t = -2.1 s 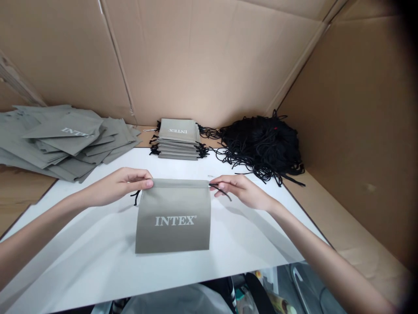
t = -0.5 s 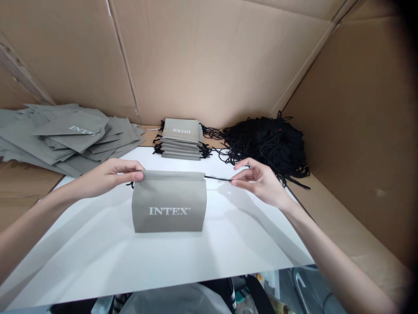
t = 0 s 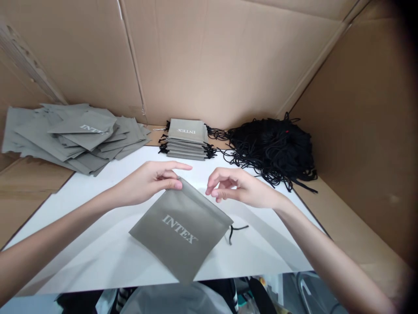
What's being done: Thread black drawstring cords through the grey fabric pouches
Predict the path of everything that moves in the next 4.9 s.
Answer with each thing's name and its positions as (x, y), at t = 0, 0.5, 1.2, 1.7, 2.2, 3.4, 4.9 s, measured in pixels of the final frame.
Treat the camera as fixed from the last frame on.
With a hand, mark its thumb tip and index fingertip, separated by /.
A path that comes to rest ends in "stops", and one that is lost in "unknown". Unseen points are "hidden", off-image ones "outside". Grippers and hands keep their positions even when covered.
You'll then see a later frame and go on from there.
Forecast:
grey INTEX fabric pouch: (181, 228) (203, 215) (215, 212) (211, 210) (200, 213) (209, 203) (212, 196)
black drawstring cord: (235, 229) (172, 183) (175, 187) (175, 188) (168, 183) (162, 187) (153, 201)
left hand: (186, 183)/(191, 172) (179, 177)/(187, 169) (148, 189)/(170, 177) (169, 185)/(178, 175) (169, 183)/(163, 193) (145, 185)/(143, 188) (130, 192)/(128, 190)
right hand: (211, 198)/(210, 194) (214, 199)/(217, 193) (226, 195)/(228, 196) (223, 193)/(225, 193) (226, 196)/(238, 200) (243, 198)/(242, 199) (247, 202)/(246, 202)

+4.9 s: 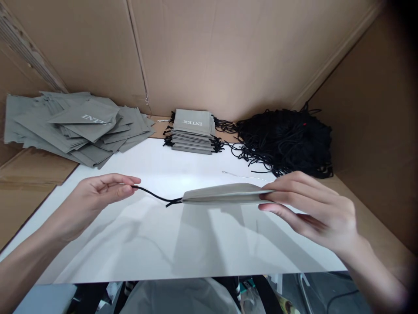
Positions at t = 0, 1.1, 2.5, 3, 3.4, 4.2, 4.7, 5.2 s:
grey INTEX fabric pouch: (223, 194) (223, 199) (225, 200) (204, 198) (194, 192) (184, 194) (172, 177) (170, 178)
black drawstring cord: (159, 197) (167, 183) (180, 185) (167, 178) (238, 185) (225, 192) (212, 163) (203, 159)
left hand: (135, 188)/(133, 185) (146, 190)/(149, 192) (173, 190)/(171, 203) (174, 186)/(179, 171) (185, 190)/(186, 173) (201, 172)/(196, 178) (194, 151)/(192, 159) (192, 159)/(189, 163)
right hand: (263, 203)/(263, 204) (258, 189)/(264, 194) (257, 187)/(261, 189) (235, 186)/(236, 189) (225, 190)/(224, 191) (210, 176)/(210, 174) (207, 142)/(203, 166) (202, 157)/(206, 165)

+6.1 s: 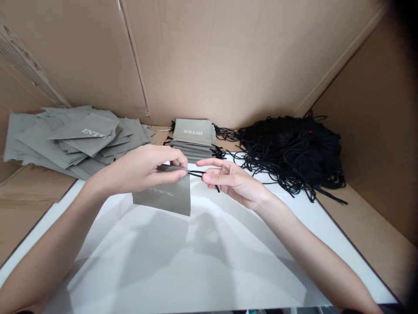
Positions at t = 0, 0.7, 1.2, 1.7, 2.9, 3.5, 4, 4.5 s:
grey INTEX fabric pouch: (163, 192) (159, 183) (153, 179) (145, 176) (161, 186) (181, 194) (200, 180) (203, 181)
black drawstring cord: (197, 174) (199, 168) (200, 163) (199, 160) (202, 180) (221, 199) (223, 190) (233, 223)
left hand: (183, 173)/(182, 173) (178, 165)/(175, 166) (175, 162)/(172, 161) (169, 160)/(166, 158) (181, 173)/(181, 170) (197, 183)/(189, 174) (184, 174)/(193, 184) (200, 187)/(205, 201)
right hand: (202, 179)/(198, 166) (211, 174)/(207, 160) (215, 171)/(211, 157) (218, 168)/(215, 154) (201, 189)/(202, 185) (200, 192)/(192, 177) (211, 198)/(203, 189) (208, 180)/(207, 176)

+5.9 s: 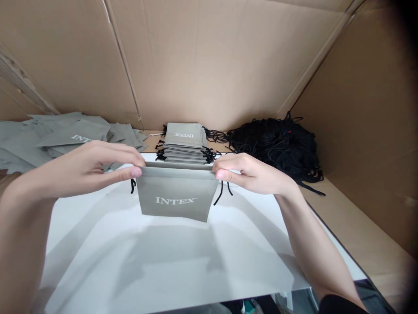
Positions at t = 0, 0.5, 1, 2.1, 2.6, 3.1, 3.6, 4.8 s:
grey INTEX fabric pouch: (176, 193) (175, 186) (174, 176) (172, 190) (153, 176) (146, 177) (129, 187) (143, 192)
black drawstring cord: (221, 189) (224, 187) (215, 169) (192, 184) (185, 168) (185, 162) (185, 162) (189, 181)
right hand: (217, 176)/(233, 184) (209, 166)/(210, 172) (200, 161)/(208, 170) (189, 183)/(195, 193) (198, 171)/(200, 174) (201, 169)/(204, 170) (204, 169)/(206, 170) (191, 188)/(195, 195)

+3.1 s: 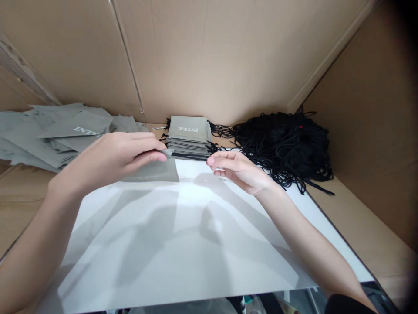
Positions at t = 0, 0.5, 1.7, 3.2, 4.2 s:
grey INTEX fabric pouch: (149, 171) (131, 181) (146, 187) (158, 191) (137, 176)
black drawstring cord: (190, 157) (189, 157) (194, 176) (203, 193) (192, 163)
left hand: (162, 158)/(163, 159) (157, 160)/(152, 155) (172, 172)/(166, 171) (179, 180)/(172, 178) (158, 161)/(152, 158)
right hand: (207, 164)/(210, 165) (211, 164)/(212, 165) (196, 184)/(200, 192) (189, 187)/(194, 194) (214, 172)/(216, 176)

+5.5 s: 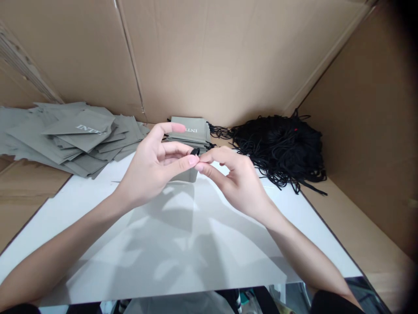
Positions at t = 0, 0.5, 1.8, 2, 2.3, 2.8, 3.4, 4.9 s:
grey INTEX fabric pouch: (184, 173) (186, 177) (193, 180) (191, 172) (205, 189) (200, 191) (195, 190) (187, 170)
black drawstring cord: (195, 153) (190, 158) (194, 148) (198, 152) (200, 164) (198, 157) (197, 167) (189, 151)
left hand: (200, 158)/(187, 133) (184, 157)/(189, 154) (188, 148)/(188, 151) (194, 150)/(196, 147) (197, 161)/(200, 163) (194, 152)/(185, 147) (190, 157)/(176, 157) (186, 149)/(172, 131)
right hand: (197, 165)/(198, 172) (197, 169)/(193, 176) (215, 143)/(198, 150) (219, 150)/(204, 165) (205, 156)/(203, 166) (209, 155)/(203, 166) (198, 164)/(200, 172) (190, 156)/(197, 152)

